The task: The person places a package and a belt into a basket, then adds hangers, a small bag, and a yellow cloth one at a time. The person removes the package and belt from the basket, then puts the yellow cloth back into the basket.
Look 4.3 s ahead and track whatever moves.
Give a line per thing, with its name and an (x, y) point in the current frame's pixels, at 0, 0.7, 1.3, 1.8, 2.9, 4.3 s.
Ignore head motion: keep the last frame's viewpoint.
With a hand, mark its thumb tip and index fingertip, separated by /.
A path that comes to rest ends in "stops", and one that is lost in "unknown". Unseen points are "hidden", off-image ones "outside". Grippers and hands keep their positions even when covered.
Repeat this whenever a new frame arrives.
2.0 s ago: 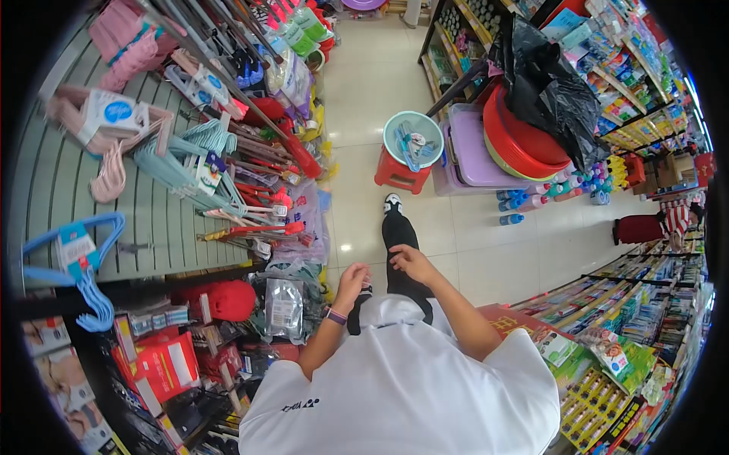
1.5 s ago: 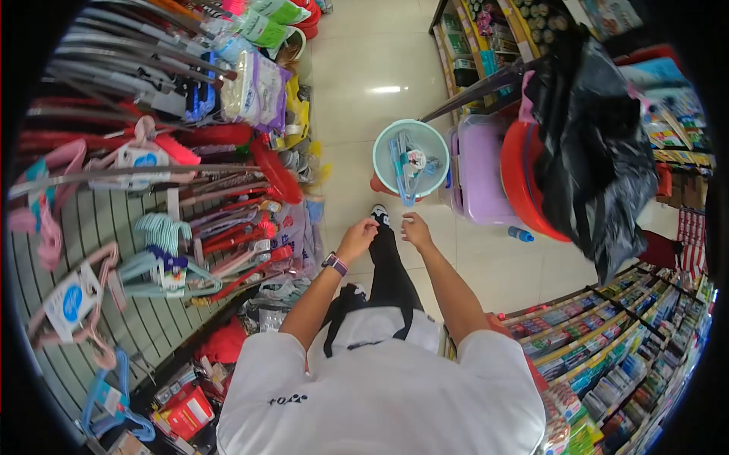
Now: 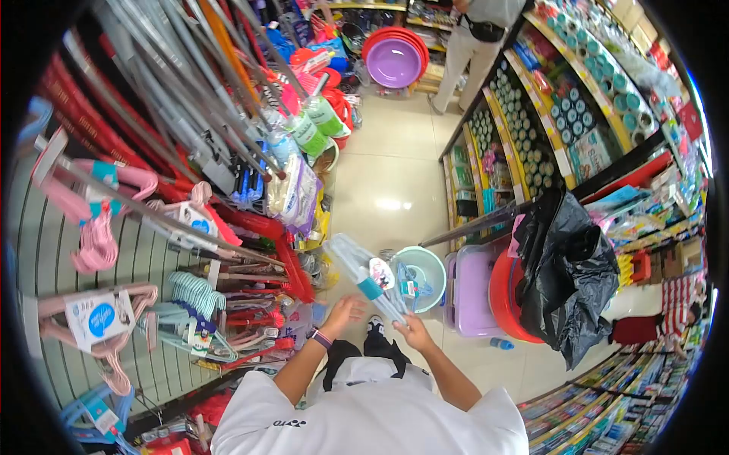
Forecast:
pale gray-blue hanger bundle with cartoon label: (372, 278) (263, 312) (217, 361) (219, 381) (183, 399) (154, 404)
left hand: (353, 299)/(359, 298) (238, 351)/(235, 327) (203, 392)/(193, 375) (217, 411)/(198, 393) (180, 404)/(175, 403) (174, 401)/(168, 400)
right hand: (395, 325)/(395, 322) (290, 374)/(273, 360) (211, 349)/(194, 333) (201, 342)/(201, 344) (193, 372)/(192, 371) (374, 331)/(375, 331)

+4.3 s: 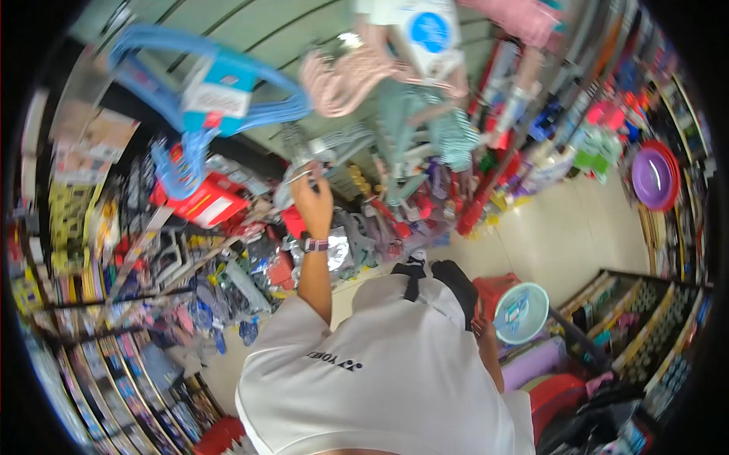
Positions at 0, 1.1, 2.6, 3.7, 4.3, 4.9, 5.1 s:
pale gray-blue hanger bundle with cartoon label: (319, 159) (393, 178) (293, 174) (321, 273) (287, 273) (308, 222) (307, 220)
left hand: (320, 176)/(313, 166) (485, 284)/(481, 267) (316, 307)/(309, 297) (298, 268)/(291, 258) (267, 251)/(272, 241) (308, 205)/(297, 200) (308, 200)/(295, 198)
right hand: (485, 314)/(482, 313) (510, 328)/(506, 327) (305, 170)/(305, 141) (324, 269)/(325, 249) (300, 284)/(294, 287) (335, 265)/(323, 248) (361, 279)/(355, 259)

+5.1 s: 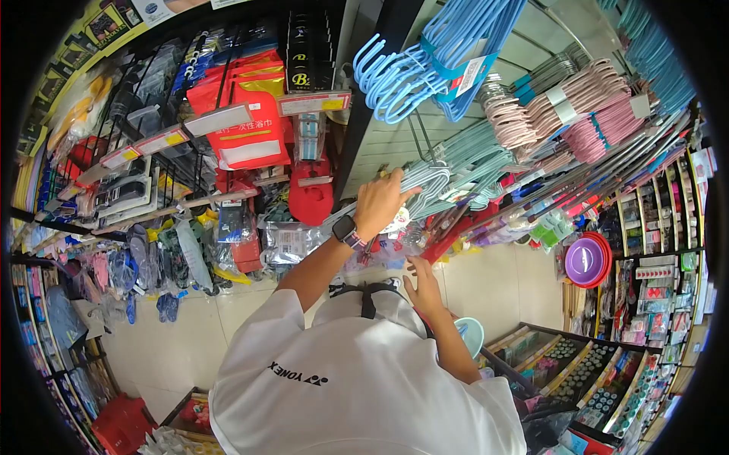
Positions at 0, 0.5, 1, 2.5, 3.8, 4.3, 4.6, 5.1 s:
pale gray-blue hanger bundle with cartoon label: (396, 208) (401, 200) (403, 171) (385, 153) stops
blue hanger bundle with teal label: (457, 338) (457, 338) (457, 338) (457, 338) (437, 298) (416, 295) (405, 262) (403, 233)
left hand: (418, 191)/(397, 183) (414, 184)/(393, 176) (396, 149)/(388, 140) (399, 328)/(391, 324) (466, 306)/(456, 288) (444, 286)/(440, 265) (425, 235)/(421, 217) (419, 177)/(425, 191)
right hand: (406, 278)/(410, 258) (399, 293)/(394, 276) (411, 296)/(408, 284) (434, 351)/(425, 352) (477, 328)/(474, 330) (434, 321)/(429, 307) (432, 273)/(420, 268) (425, 240)/(409, 237)

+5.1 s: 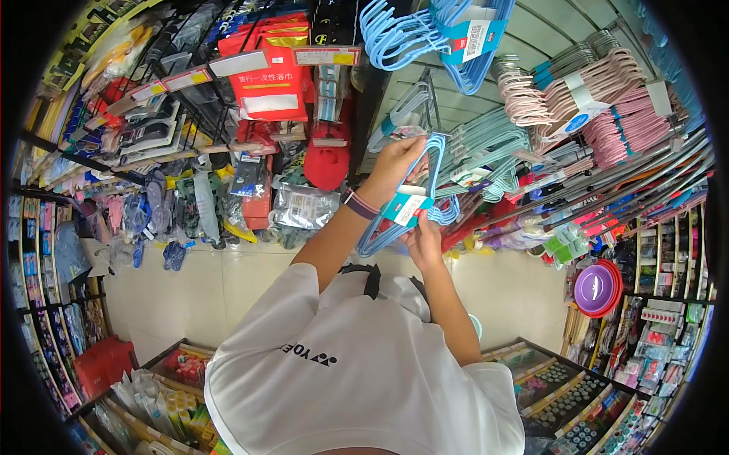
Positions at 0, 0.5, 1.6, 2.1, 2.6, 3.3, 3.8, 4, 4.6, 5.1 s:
blue hanger bundle with teal label: (408, 206) (414, 172) (403, 140) (402, 134) (402, 134) (402, 134) (402, 134) (402, 134) (402, 134) hidden
left hand: (422, 140)/(428, 155) (416, 122)/(415, 124) (406, 170)/(392, 152) (383, 289)/(381, 281) (360, 359)/(356, 352) (303, 376)/(299, 369) (254, 382)/(250, 376) (236, 381)/(234, 375) (177, 351)/(179, 348) (151, 337)/(153, 335)
right hand: (425, 212)/(411, 207) (426, 174)/(411, 173) (425, 352)/(424, 350) (433, 356)/(431, 353) (447, 332)/(444, 332) (417, 331)/(417, 331) (305, 308)/(305, 306) (301, 312)/(304, 310) (206, 263)/(209, 264) (190, 267)/(195, 268)

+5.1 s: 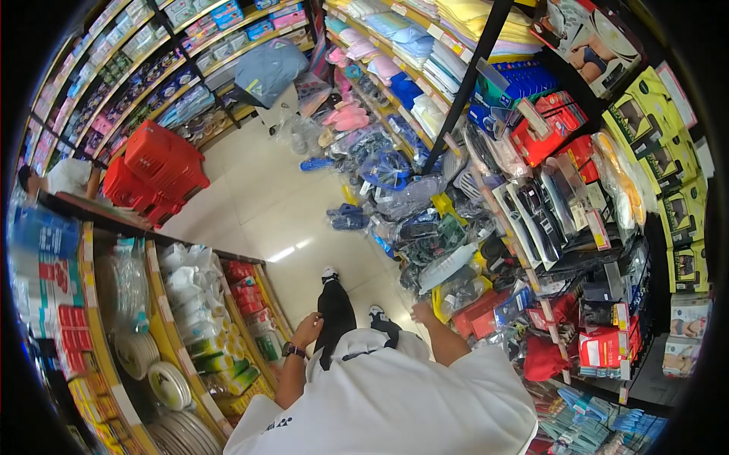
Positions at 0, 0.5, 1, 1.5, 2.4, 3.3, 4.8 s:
folded yellow towel: (481, 16) (481, 16) (481, 16) (481, 16) (474, 9) (341, 100) (348, 392)
left hand: (322, 320)/(320, 314) (291, 236)/(292, 232) (277, 200)/(279, 199) (302, 154)/(304, 154) (340, 80)/(350, 83) (334, 65)/(348, 75) (373, 426)/(370, 429)
right hand: (411, 306)/(408, 307) (385, 267)/(384, 271) (332, 187)/(333, 182) (361, 134)/(363, 131) outside (327, 75)/(342, 71) (337, 442)/(339, 438)

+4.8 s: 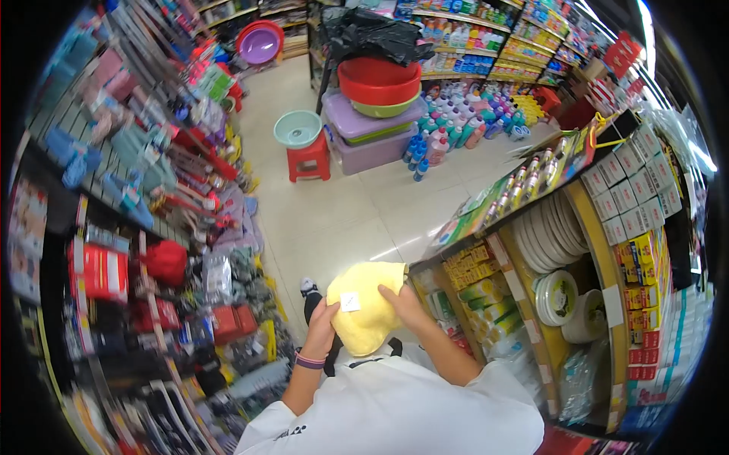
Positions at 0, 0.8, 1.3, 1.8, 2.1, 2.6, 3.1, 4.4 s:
folded yellow towel: (364, 304) (302, 186) (304, 133) stops
round mint-green plastic basket: (297, 129) (297, 129) (297, 129) (297, 129) (297, 129) (297, 129) (299, 127) (233, 34)
left hand: (337, 303)/(341, 291) (260, 149)/(265, 148) (242, 110)/(245, 111) (228, 98)/(231, 100) (230, 100)/(231, 101) (245, 104)/(245, 108) (257, 100)/(258, 104) (214, 42)/(216, 44)
right hand: (381, 287)/(377, 283) (289, 130)/(293, 134) (290, 91)/(295, 93) (294, 131)/(297, 135) (287, 126)/(289, 131) (302, 138)/(309, 143) (311, 139)/(314, 142) (256, 32)/(257, 33)

